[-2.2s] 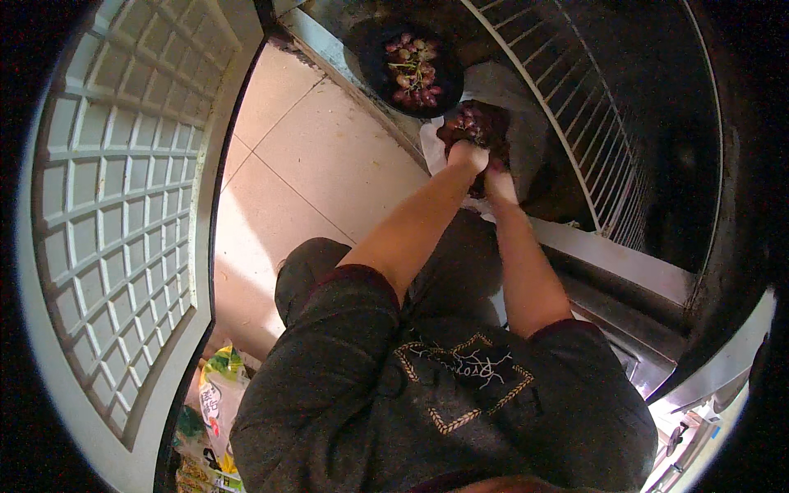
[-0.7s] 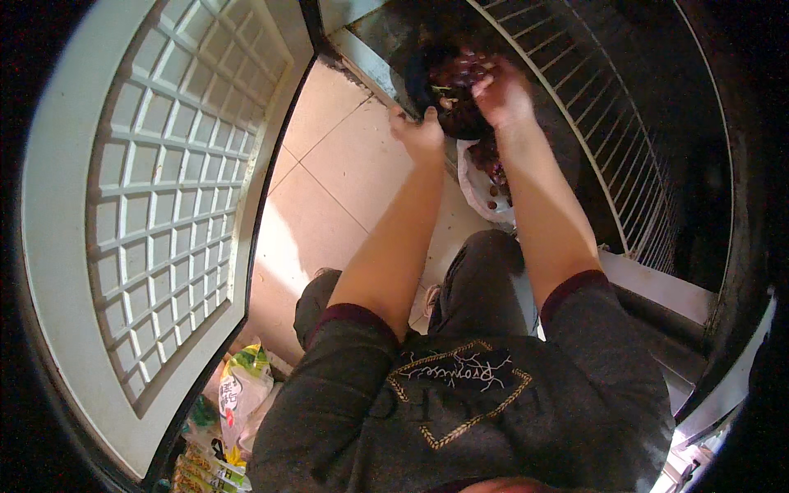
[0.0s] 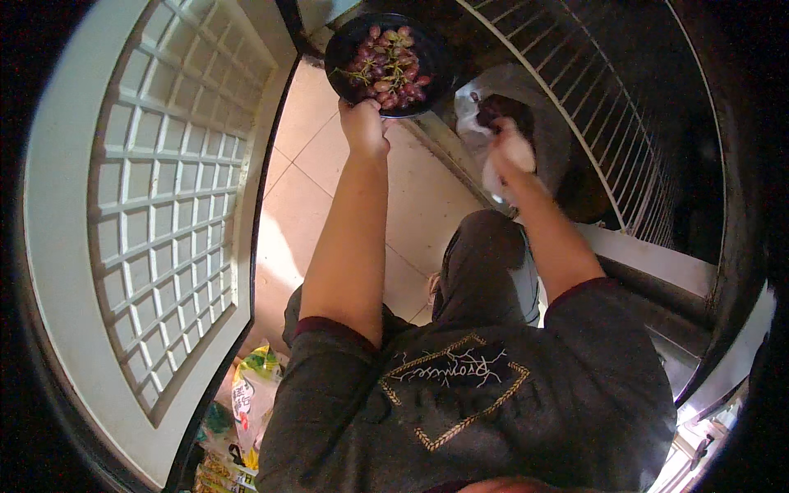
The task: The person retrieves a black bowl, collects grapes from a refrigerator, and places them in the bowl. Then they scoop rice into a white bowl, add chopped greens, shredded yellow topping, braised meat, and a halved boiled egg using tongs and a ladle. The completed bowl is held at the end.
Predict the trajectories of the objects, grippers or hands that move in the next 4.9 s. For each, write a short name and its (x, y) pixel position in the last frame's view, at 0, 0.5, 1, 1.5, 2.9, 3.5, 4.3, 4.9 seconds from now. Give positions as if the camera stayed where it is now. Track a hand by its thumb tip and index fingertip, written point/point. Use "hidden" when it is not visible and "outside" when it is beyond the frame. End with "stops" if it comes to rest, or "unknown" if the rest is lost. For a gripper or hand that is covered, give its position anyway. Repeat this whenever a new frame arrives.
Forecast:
black bowl: (387, 65) (388, 80) (378, 98) (347, 106) outside hidden hidden hidden
small bunch of red grapes: (382, 68) (377, 84) (366, 106) (334, 117) hidden hidden hidden hidden
refrigerator door: (173, 203) (173, 203) (173, 203) (173, 203) (153, 163) hidden hidden hidden
left hand: (375, 106)/(358, 86) (371, 120)/(354, 96) (363, 146)/(341, 124) (340, 157)/(319, 136) outside outside outside (538, 484)/(534, 473)
right hand: (492, 139)/(498, 129) (502, 149)/(508, 148) (485, 101)/(485, 95) (481, 104)/(480, 94) outside/(333, 467) (581, 300)/(563, 277) (469, 298)/(460, 274) (442, 447)/(427, 435)

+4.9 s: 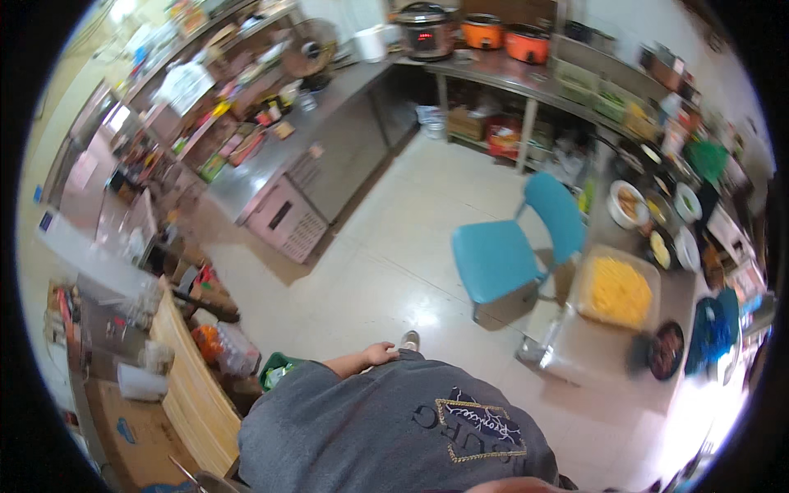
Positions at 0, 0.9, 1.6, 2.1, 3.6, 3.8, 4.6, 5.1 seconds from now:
left hand: (400, 352)/(393, 343) (343, 211)/(343, 216) (260, 156)/(255, 160) (244, 147)/(238, 152) (343, 94)/(345, 96) (380, 65)/(381, 65) outside outside
right hand: (496, 395)/(501, 392) (486, 241)/(490, 246) (444, 166)/(445, 170) (410, 136)/(411, 139) (432, 147)/(436, 151) (441, 122)/(444, 126) (490, 80)/(492, 82) (483, 54)/(486, 56)

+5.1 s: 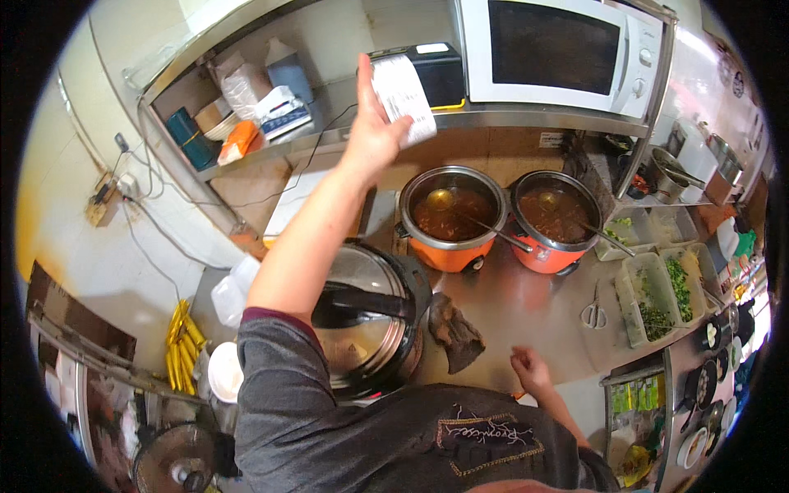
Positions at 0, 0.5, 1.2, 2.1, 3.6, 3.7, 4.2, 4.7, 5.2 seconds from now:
paper order receipt: (403, 99) (471, 278) (490, 310) (480, 297) (524, 320) (519, 328) stops
pressure cooker lid: (355, 308) (355, 308) (355, 308) (355, 308) (355, 308) (355, 308) (336, 326) (318, 278) (322, 234)
left hand: (410, 118)/(360, 57) (473, 268)/(417, 212) (474, 244)/(477, 224) (456, 237)/(471, 230) (271, 410)/(267, 396) (248, 404)/(238, 394) (243, 390)/(242, 385) (245, 399)/(244, 389) (251, 401)/(250, 389)
right hand: (514, 362)/(515, 353) (489, 305)/(500, 282) (514, 353)/(513, 337) (521, 344)/(519, 351) (508, 354)/(512, 340) (480, 362)/(485, 345) (357, 314)/(343, 281) (321, 250)/(303, 221) (315, 223)/(301, 199)

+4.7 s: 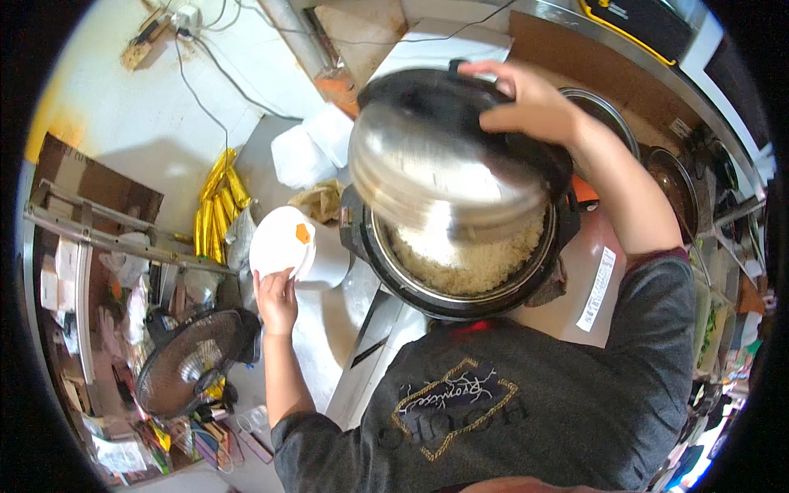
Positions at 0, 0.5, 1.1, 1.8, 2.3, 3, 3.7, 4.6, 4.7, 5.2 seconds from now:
pressure cooker lid: (456, 154) (458, 102) (460, 105) (460, 105) (460, 105) (460, 105) (460, 105) (460, 105) (460, 105) (480, 127)
white disposable bowl: (285, 248) (300, 245) (301, 227) (320, 287) (420, 176) (378, 199) (414, 205) (318, 349) (311, 365) (335, 348)
white disposable bowl: (281, 244) (296, 239) (289, 226) (269, 268) (284, 269) stops
white rice paddle: (291, 237) (325, 240) (469, 183) (453, 228) (458, 175) (442, 178) (421, 207) (296, 254) stops
left hand: (290, 281)/(292, 269) (309, 294)/(315, 281) (312, 285)/(310, 273) (291, 301)/(293, 277) (386, 186)/(391, 171) (333, 218)/(360, 194) (385, 239)/(377, 202) (291, 387)/(301, 351) (288, 400)/(296, 366) (304, 381)/(317, 348)
right hand: (486, 122)/(463, 78) (463, 87)/(451, 53) (517, 211)/(489, 170) (480, 250)/(476, 236) (506, 184)/(499, 162) (499, 184)/(476, 154) (476, 210)/(457, 179) (321, 197)/(313, 175) (366, 132)/(363, 114) (517, 91)/(499, 52)

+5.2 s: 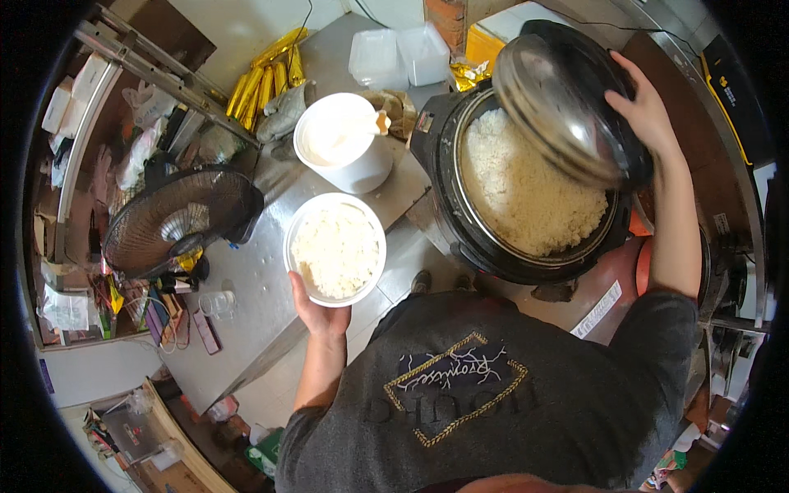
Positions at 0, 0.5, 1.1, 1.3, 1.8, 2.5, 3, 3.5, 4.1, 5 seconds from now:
pressure cooker lid: (570, 105) (533, 181) (486, 114) stops
white disposable bowl: (334, 249) (356, 275) (447, 324) (487, 359) (587, 402) (643, 384) (638, 378) (645, 394) (640, 385) (647, 401)
metal serving spoon: hidden hidden hidden (623, 414) (647, 388) (615, 424) (635, 420) (668, 416) (637, 413) (628, 430)
metal tongs: hidden hidden hidden (646, 448) (646, 448) (646, 448) (646, 448) (646, 448) (646, 448) (658, 424)
portion of chopped greens: hidden hidden hidden hidden hidden (613, 414) (635, 404) (653, 386) (647, 378) (653, 395)
left hand: (289, 271)/(314, 243) (311, 303)/(330, 272) (410, 322)/(429, 299) (460, 359)/(475, 335) (585, 411)/(586, 386) (641, 380)/(639, 369) (640, 376)/(637, 360) (651, 379)/(647, 377) (646, 379)/(641, 368) (659, 400)/(654, 386)
right hand: (610, 96)/(610, 56) (573, 196)/(581, 137) (583, 396)/(589, 384) (619, 425)/(623, 418) (635, 410)/(643, 396) (614, 438)/(615, 424) (630, 441)/(629, 428) (645, 445)/(657, 431) (626, 433)/(633, 422) (652, 436)/(655, 434)

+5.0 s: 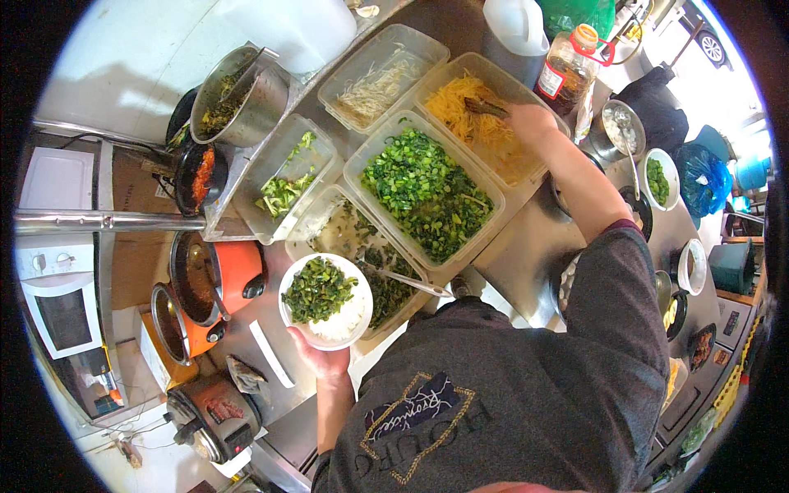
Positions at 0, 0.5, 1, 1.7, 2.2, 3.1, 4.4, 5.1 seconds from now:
white disposable bowl: (325, 301) (348, 270) (402, 161) (390, 172) (330, 305) (288, 350) (212, 338) (198, 321)
metal tongs: (491, 108) (479, 108) (495, 84) (445, 143) (471, 124) hidden hidden hidden
long metal ladle: (219, 290) (219, 290) (219, 290) (219, 290) (219, 290) (196, 262) (188, 297) (183, 320)
portion of chopped greens: (318, 290) (342, 256) (398, 149) (372, 156) (312, 292) (275, 341) (200, 340) (190, 331)
portion of shredded yellow topping: (461, 105) (459, 105) (459, 88) (396, 185) (346, 312) (300, 354) (227, 328) (220, 313)
portion of braised meat: hidden hidden hidden hidden hidden hidden (174, 293) (193, 316)
left hand: (286, 328)/(305, 296) (301, 292)/(324, 264) (358, 167)/(381, 154) (342, 188)/(373, 170) (289, 332)/(312, 299) (270, 370)/(280, 348) (207, 361)/(212, 338) (195, 345)/(197, 321)
right hand: (509, 121)/(512, 106) (494, 117)/(492, 106) (528, 94)/(517, 76) (498, 152)/(478, 122) (465, 140)/(453, 112) (230, 248)/(217, 236) (213, 274)/(218, 260) (241, 313)/(220, 299)

